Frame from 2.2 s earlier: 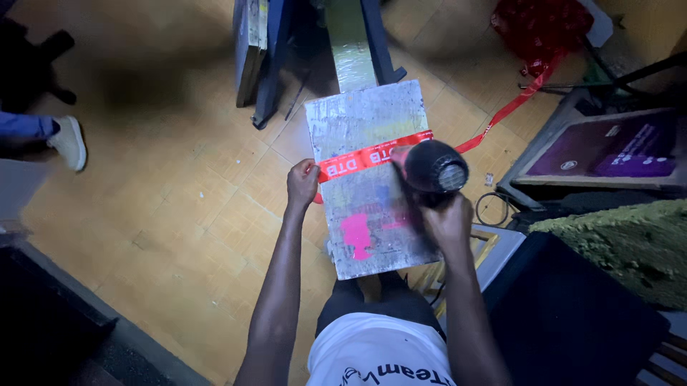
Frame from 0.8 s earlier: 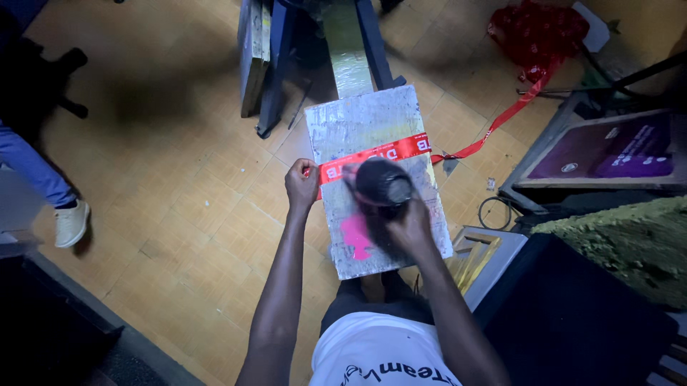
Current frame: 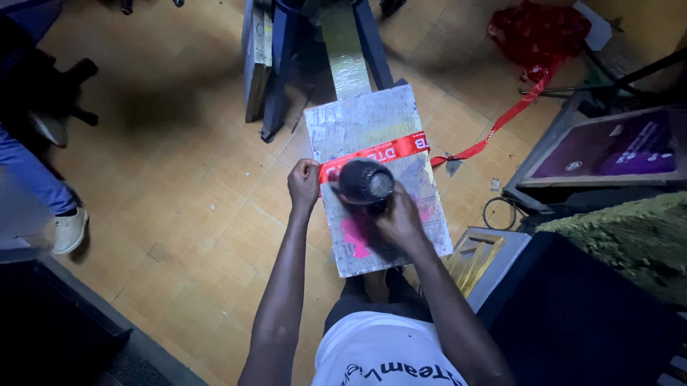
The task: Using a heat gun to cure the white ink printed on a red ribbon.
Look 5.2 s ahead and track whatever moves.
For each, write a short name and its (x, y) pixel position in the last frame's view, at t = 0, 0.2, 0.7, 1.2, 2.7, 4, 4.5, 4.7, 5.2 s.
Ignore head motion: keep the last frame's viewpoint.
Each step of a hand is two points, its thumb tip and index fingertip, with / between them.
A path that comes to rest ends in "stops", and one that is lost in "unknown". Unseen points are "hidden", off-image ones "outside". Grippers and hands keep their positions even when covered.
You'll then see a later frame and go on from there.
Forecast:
black hair dryer (heat gun): (364, 184) (413, 172) (409, 180) (401, 207) (414, 200) stops
left hand: (314, 166)/(318, 166) (318, 167)/(318, 166) (321, 169)/(320, 167) (326, 170)/(324, 166) (371, 155)/(372, 152) (315, 169)/(312, 170) (320, 169)/(318, 171) (320, 168)/(318, 170) (324, 166)/(324, 163)
right hand: (367, 207)/(376, 184) (402, 192)/(422, 174) (393, 206)/(402, 203) (386, 231)/(391, 234) (398, 153)/(398, 149) (428, 139)/(428, 133) (425, 136)/(429, 131) (426, 133)/(432, 130) (499, 196)/(476, 221)

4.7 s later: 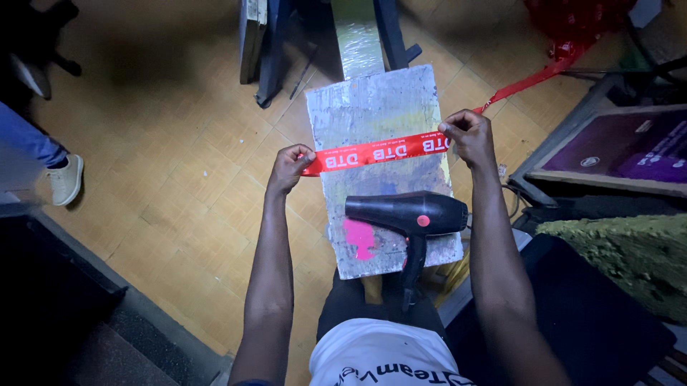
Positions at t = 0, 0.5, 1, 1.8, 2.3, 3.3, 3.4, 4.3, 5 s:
black hair dryer (heat gun): (418, 214) (418, 214) (419, 215) (391, 166) (383, 177) (370, 182) (375, 184) (397, 172) (425, 178)
red ribbon with white DTB print: (378, 152) (383, 151) (384, 149) (339, 157) (345, 155) (348, 158) (371, 149) (353, 152) (374, 146)
left hand: (317, 155)/(314, 157) (321, 154)/(321, 149) (325, 151)/(323, 147) (327, 162)/(324, 148) (329, 162)/(328, 146) (326, 162)/(324, 148) (325, 161)/(323, 147) (320, 159)/(310, 135) (357, 174)/(364, 163)
right hand: (439, 126)/(446, 123) (512, 212)/(482, 236) (408, 242)/(426, 246) (364, 179)/(390, 160) (376, 200)/(393, 191) (387, 212)/(388, 201) (380, 209)/(385, 202) (392, 197)/(407, 189) (407, 198)/(425, 194)

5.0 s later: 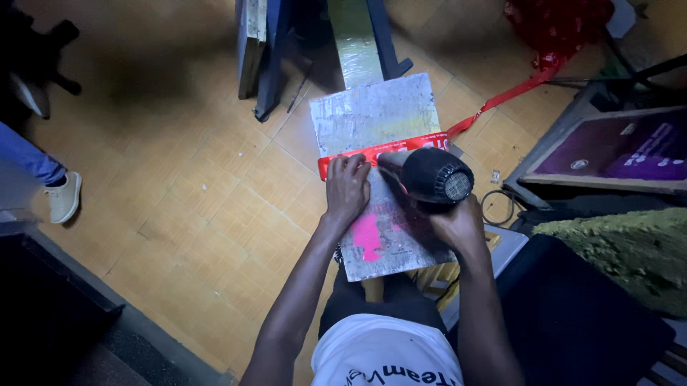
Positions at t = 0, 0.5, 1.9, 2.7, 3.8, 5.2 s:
black hair dryer (heat gun): (434, 177) (423, 172) (466, 173) (440, 174) (399, 188) (415, 204)
left hand: (363, 179)/(369, 168) (362, 180)/(369, 166) (364, 181)/(370, 167) (361, 178)/(365, 168) (321, 164)/(315, 158) (328, 161)/(328, 160)
right hand: (414, 199)/(431, 195) (421, 204)/(427, 194) (457, 205)/(469, 194) (429, 197)/(441, 195) (389, 211)/(400, 205) (395, 227)/(414, 239)

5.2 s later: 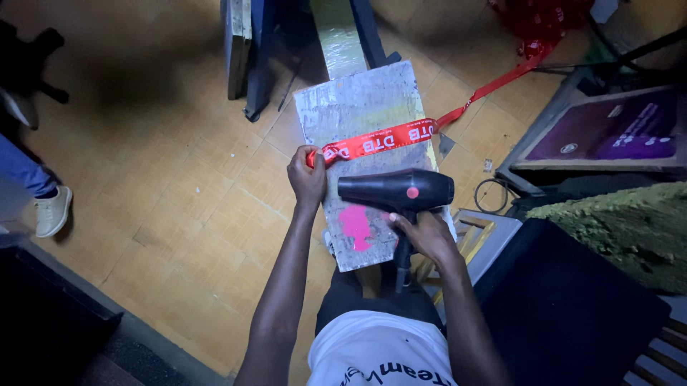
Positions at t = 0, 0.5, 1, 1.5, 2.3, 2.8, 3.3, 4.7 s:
left hand: (318, 153)/(318, 152) (335, 152)/(334, 148) (333, 145)/(335, 144) (371, 147)/(373, 131) (312, 152)/(310, 155) (310, 155)/(307, 160) (309, 150)/(309, 158) (316, 159)/(311, 152)
right hand: (388, 214)/(407, 226) (412, 139)/(410, 139) (408, 137)/(412, 138) (389, 140)/(384, 138) (420, 129)/(419, 126) (430, 124)/(425, 120) (429, 125)/(427, 116) (417, 228)/(425, 222)

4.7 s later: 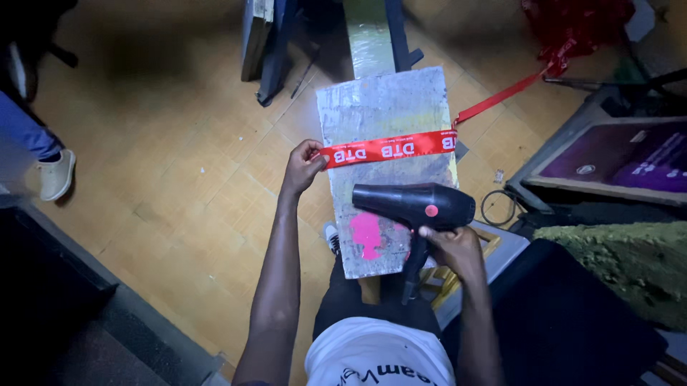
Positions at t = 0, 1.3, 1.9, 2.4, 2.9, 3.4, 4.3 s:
black hair dryer (heat gun): (424, 206) (388, 175) (390, 176) (405, 176) (395, 180) (398, 170) (440, 181)
red ribbon with white DTB print: (388, 149) (364, 150) (372, 147) (376, 146) (386, 144) (345, 156) (384, 149)
left hand: (328, 158)/(324, 150) (322, 157)/(332, 150) (322, 152)/(332, 147) (325, 152)/(332, 147) (314, 153)/(318, 142) (322, 157)/(316, 138) (342, 152)/(318, 131)
right hand: (425, 239)/(434, 233) (382, 201)/(392, 192) (390, 206)/(402, 193) (407, 203)/(414, 195) (389, 205)/(398, 203) (396, 200)/(403, 194) (426, 206)/(438, 196)

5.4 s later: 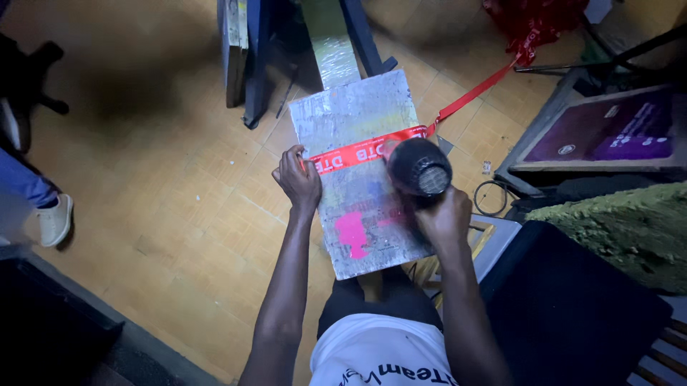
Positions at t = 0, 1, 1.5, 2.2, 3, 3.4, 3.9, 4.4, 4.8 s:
black hair dryer (heat gun): (419, 168) (393, 172) (395, 188) (388, 202) stops
left hand: (307, 164)/(303, 148) (300, 164)/(297, 146) (304, 161)/(304, 151) (325, 167)/(319, 160) (312, 163)/(313, 159) (363, 157)/(368, 156) (304, 159)/(308, 158) (300, 162)/(301, 162) (302, 163)/(303, 163)
right hand: (417, 201)/(430, 200) (379, 197)/(393, 188) (381, 212)/(387, 208) (391, 231)/(403, 239) (397, 137)/(399, 135) (386, 151)/(386, 149) (411, 129)/(408, 129) (418, 128)/(414, 124) (415, 131)/(418, 129)

